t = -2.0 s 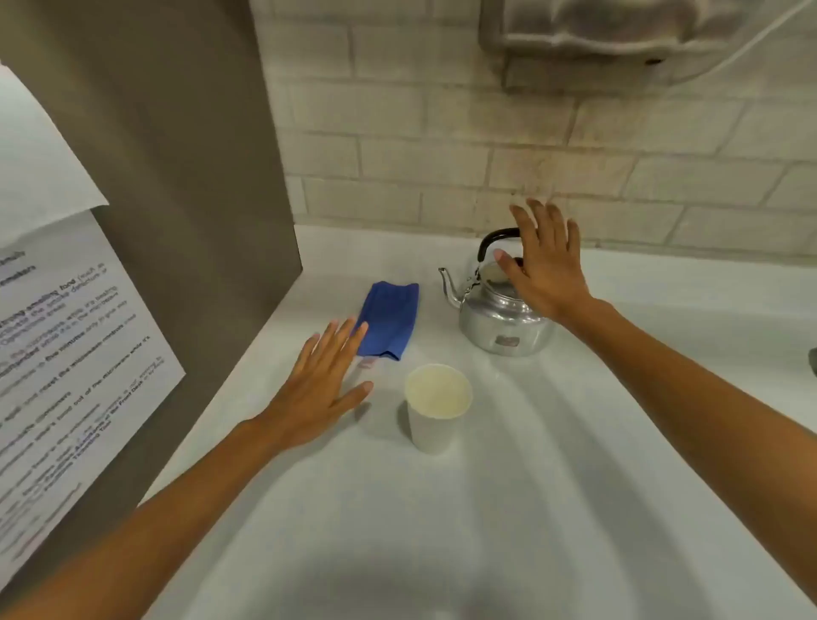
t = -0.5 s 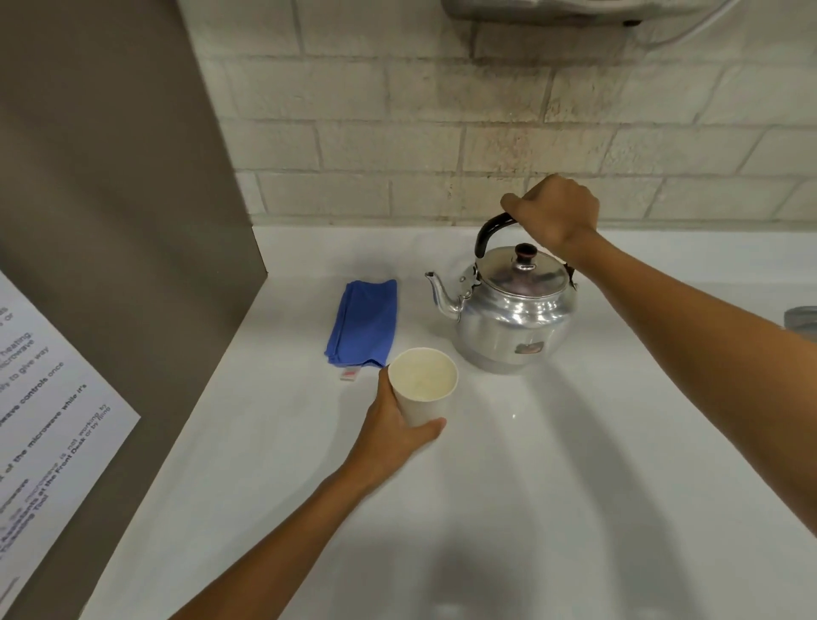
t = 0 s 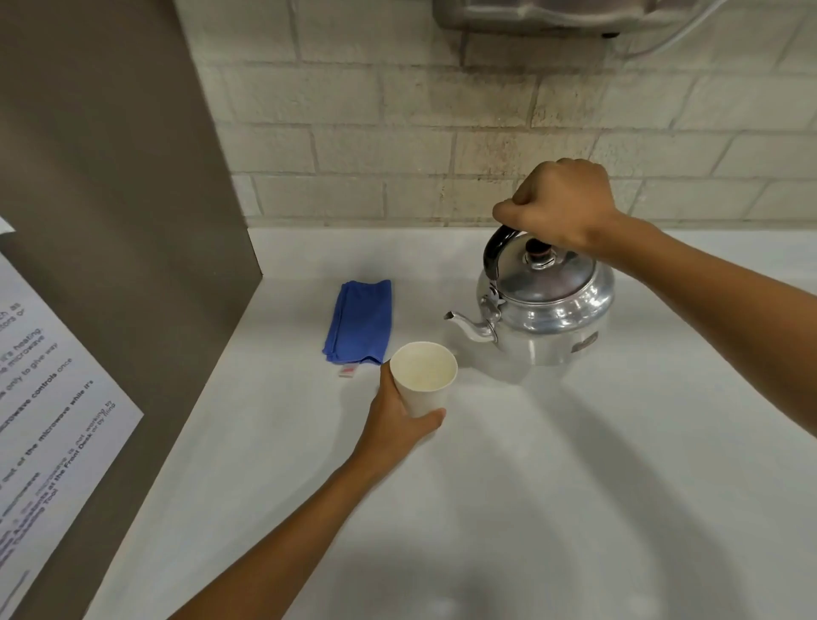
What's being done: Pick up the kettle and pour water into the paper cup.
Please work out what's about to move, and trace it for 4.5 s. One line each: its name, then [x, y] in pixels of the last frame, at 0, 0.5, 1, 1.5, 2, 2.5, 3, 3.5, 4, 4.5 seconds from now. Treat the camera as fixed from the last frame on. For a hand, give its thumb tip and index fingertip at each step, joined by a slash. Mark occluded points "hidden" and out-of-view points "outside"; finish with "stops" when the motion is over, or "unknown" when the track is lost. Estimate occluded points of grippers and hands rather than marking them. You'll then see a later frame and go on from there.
silver kettle with black handle: [546, 304] [532, 305] [542, 290] [552, 279] [557, 274] [562, 270] [570, 265] [575, 263] [562, 268] [551, 304]
right hand: [505, 204]/[547, 218] [472, 222]/[512, 229] [475, 212]/[514, 216] [479, 203]/[522, 208] [479, 199]/[521, 202] [480, 195]/[525, 196] [483, 187]/[525, 187] [489, 182]/[530, 183] [482, 190]/[525, 192] [507, 202]/[550, 224]

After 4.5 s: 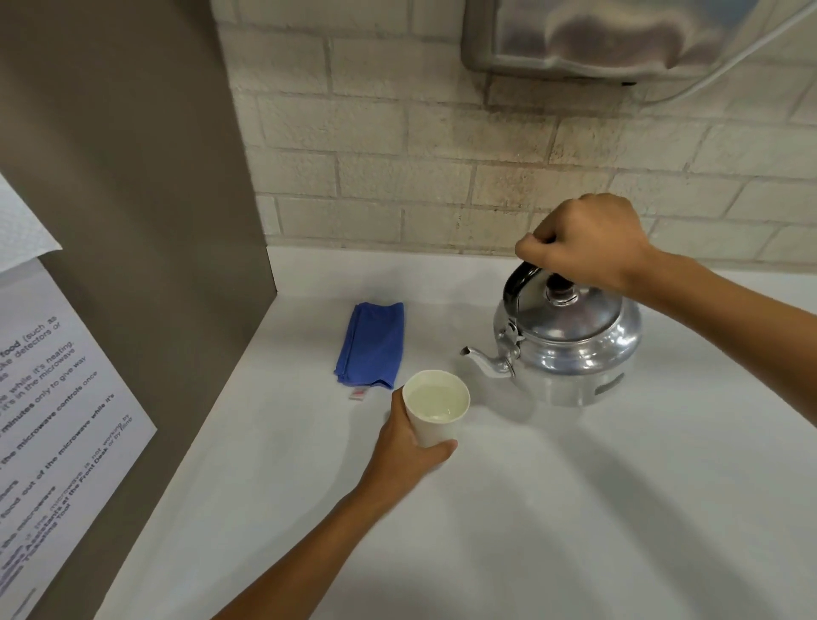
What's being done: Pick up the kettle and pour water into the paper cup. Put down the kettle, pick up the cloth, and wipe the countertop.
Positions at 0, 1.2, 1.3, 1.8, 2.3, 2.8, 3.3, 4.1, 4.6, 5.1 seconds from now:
silver kettle with black handle: [567, 339] [493, 322] stops
folded blue cloth: [371, 345] [371, 345] [371, 345] [371, 345] [376, 344] [385, 354] [337, 401] [287, 506] [414, 568] [410, 566]
left hand: [458, 441]/[422, 387] [458, 443]/[427, 391] [458, 443]/[424, 388] [458, 447]/[421, 385] [363, 348]/[356, 314] [403, 346]/[396, 321] [366, 389]/[358, 356] [316, 482]/[290, 441] [455, 543]/[423, 485] [347, 480]/[333, 437]
right hand: [528, 239]/[570, 262] [491, 236]/[512, 250] [491, 237]/[510, 251] [495, 232]/[505, 232] [470, 405]/[479, 382] [469, 405]/[480, 376] [469, 405]/[480, 380] [468, 406]/[482, 380] [501, 409]/[507, 382] [390, 532]/[407, 478]

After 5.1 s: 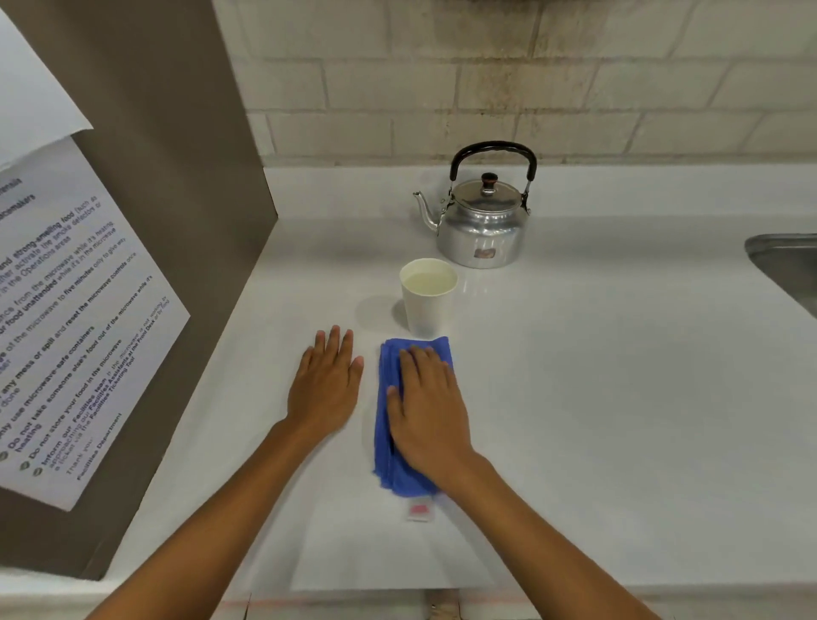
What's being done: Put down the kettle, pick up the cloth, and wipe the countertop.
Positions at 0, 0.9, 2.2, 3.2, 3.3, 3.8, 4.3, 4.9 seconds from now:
folded blue cloth: [414, 415] [548, 365] [532, 333] [467, 436] [436, 433] [349, 378] [346, 377] [346, 303]
left hand: [356, 355]/[342, 325] [358, 358]/[345, 323] [359, 358]/[345, 322] [357, 360]/[342, 324] [354, 359]/[341, 324] [299, 331]/[286, 308] [377, 363]/[360, 325] [367, 293]/[361, 267]
right hand: [395, 383]/[407, 346] [518, 346]/[528, 309] [507, 326]/[502, 292] [445, 417]/[459, 378] [411, 416]/[426, 373] [339, 361]/[347, 327] [476, 325]/[486, 295] [474, 323]/[488, 291]

